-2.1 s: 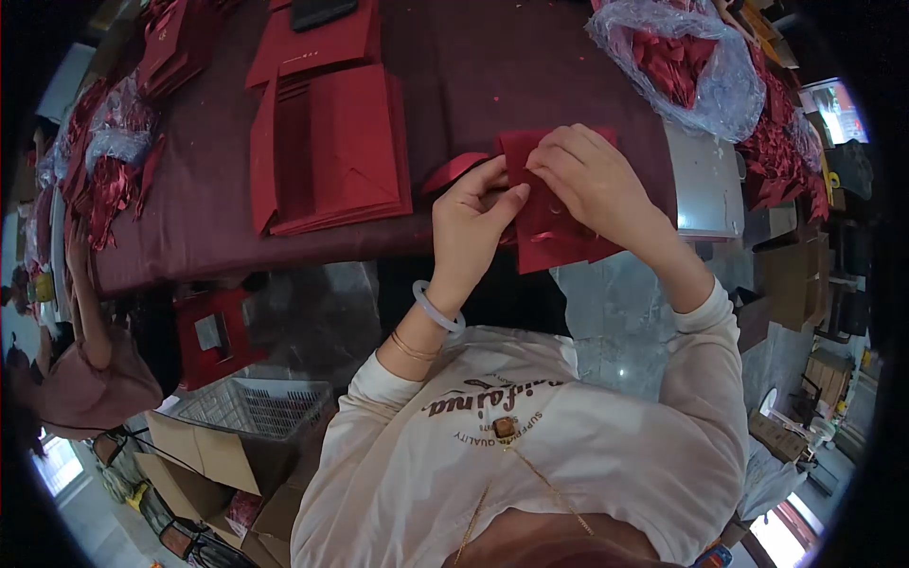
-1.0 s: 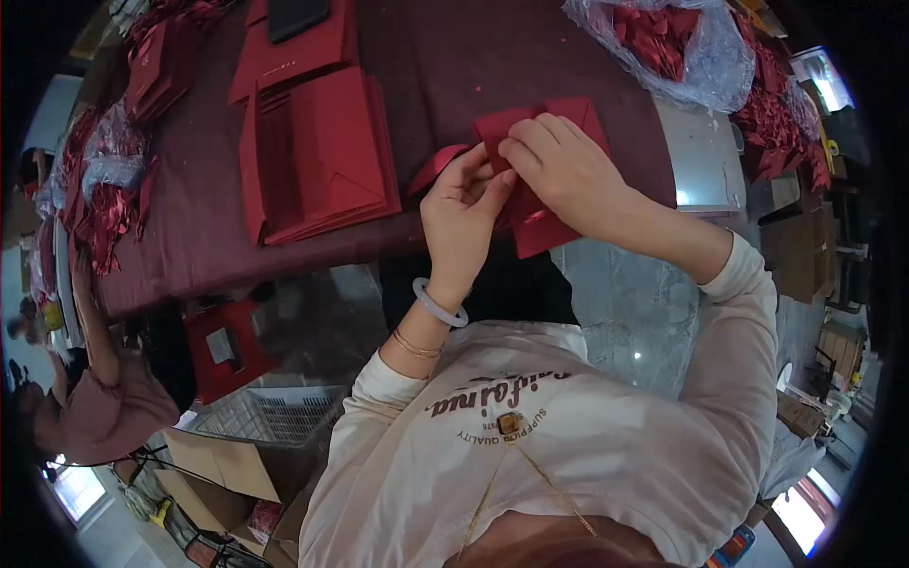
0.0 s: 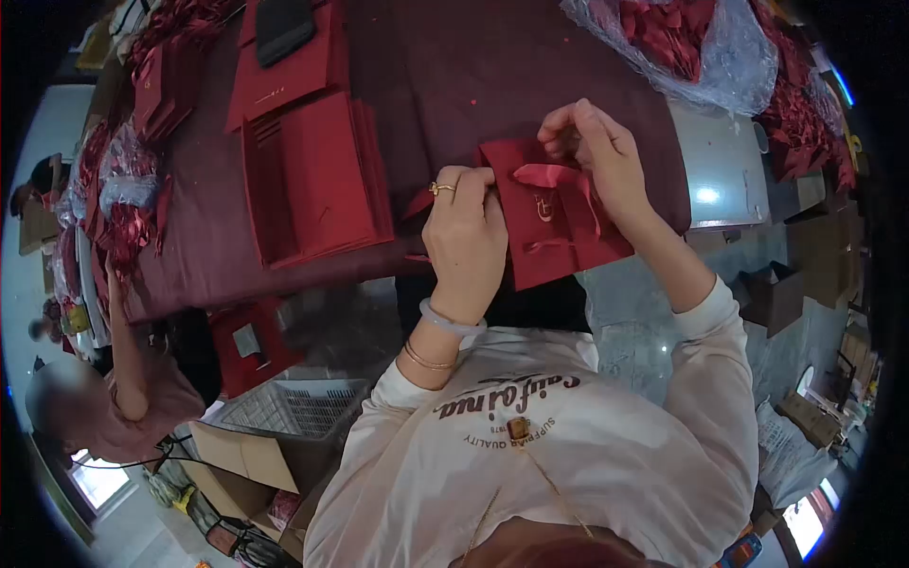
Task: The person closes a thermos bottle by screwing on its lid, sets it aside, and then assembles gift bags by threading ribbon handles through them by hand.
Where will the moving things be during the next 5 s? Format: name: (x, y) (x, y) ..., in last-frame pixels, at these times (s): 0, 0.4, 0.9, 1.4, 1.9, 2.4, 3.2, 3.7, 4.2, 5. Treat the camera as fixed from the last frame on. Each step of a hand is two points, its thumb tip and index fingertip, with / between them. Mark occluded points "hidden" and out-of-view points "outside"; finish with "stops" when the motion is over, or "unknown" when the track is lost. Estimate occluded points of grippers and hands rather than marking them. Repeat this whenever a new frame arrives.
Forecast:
red paper gift bag with gold logo: (554, 210) (553, 218) (551, 223) (557, 213) (555, 218) (547, 228) (543, 212) (544, 217) (544, 221) (556, 208)
red satin ribbon handle: (557, 185) (532, 205) (498, 228) (497, 214) (504, 213) (476, 248) (480, 237) (483, 229) (484, 243) (473, 223)
left hand: (488, 191)/(485, 177) (469, 246)/(462, 248) (470, 293)/(466, 274) (503, 264)/(489, 250) (498, 285)/(509, 271) (476, 316)/(492, 294) (496, 215)/(471, 186) (467, 227)/(461, 214) (458, 264)/(458, 230) (546, 274)/(570, 234)
right hand: (584, 102)/(548, 129) (561, 108)/(532, 132) (543, 154)/(532, 153) (514, 216)/(532, 196) (537, 201)/(530, 186) (566, 156)/(556, 155) (572, 173)/(560, 160) (567, 162)/(555, 153) (567, 159)/(551, 150) (622, 265)/(597, 219)

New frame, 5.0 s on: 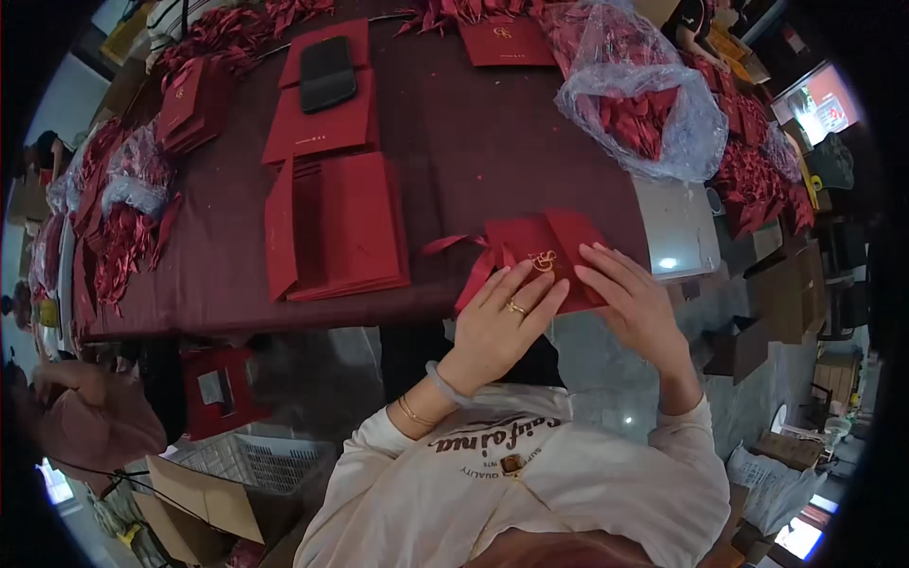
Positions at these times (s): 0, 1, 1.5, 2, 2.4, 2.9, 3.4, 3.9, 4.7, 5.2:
red paper gift bag with gold logo: (547, 261) (565, 66) (488, 38) (497, 31) (506, 37) stops
red paper gift bag with gold logo: (327, 224) (327, 224) (327, 224) (327, 224) (327, 224) (282, 220) (517, 222) (518, 223) (526, 219) (523, 227)
red satin ribbon handle: hidden hidden hidden hidden hidden hidden hidden hidden (668, 266) (533, 248)
left hand: (537, 316)/(558, 281) (489, 268)/(485, 246) (492, 270)/(483, 248) (492, 272)/(484, 246) (393, 323)/(374, 323) (333, 308)/(298, 281) (528, 280)/(514, 241) (508, 270)/(461, 229) (516, 269)/(472, 224) (504, 285)/(466, 233)
right hand: (597, 309)/(578, 270) (630, 71)/(623, 58) (506, 69)/(478, 40) (523, 61)/(517, 45) (498, 148)/(481, 118) (606, 213)/(598, 197) (668, 135)/(668, 126) (648, 153)/(654, 154) (711, 181)/(688, 178) (522, 238)/(515, 219)

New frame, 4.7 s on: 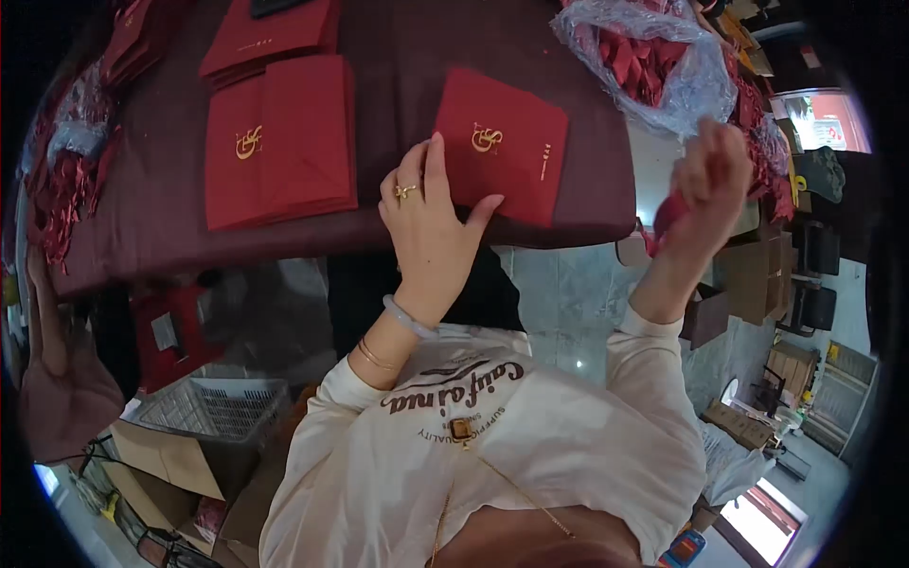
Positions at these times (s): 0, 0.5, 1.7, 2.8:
red satin ribbon handle: (670, 220) (510, 175) (508, 188) hidden
left hand: (486, 197)/(438, 140) (471, 214)/(430, 150) (473, 223)/(452, 185) (474, 227)/(454, 187)
right hand: (733, 141)/(706, 130) (497, 161)/(491, 139) (486, 189)/(485, 174) (479, 193)/(481, 178)

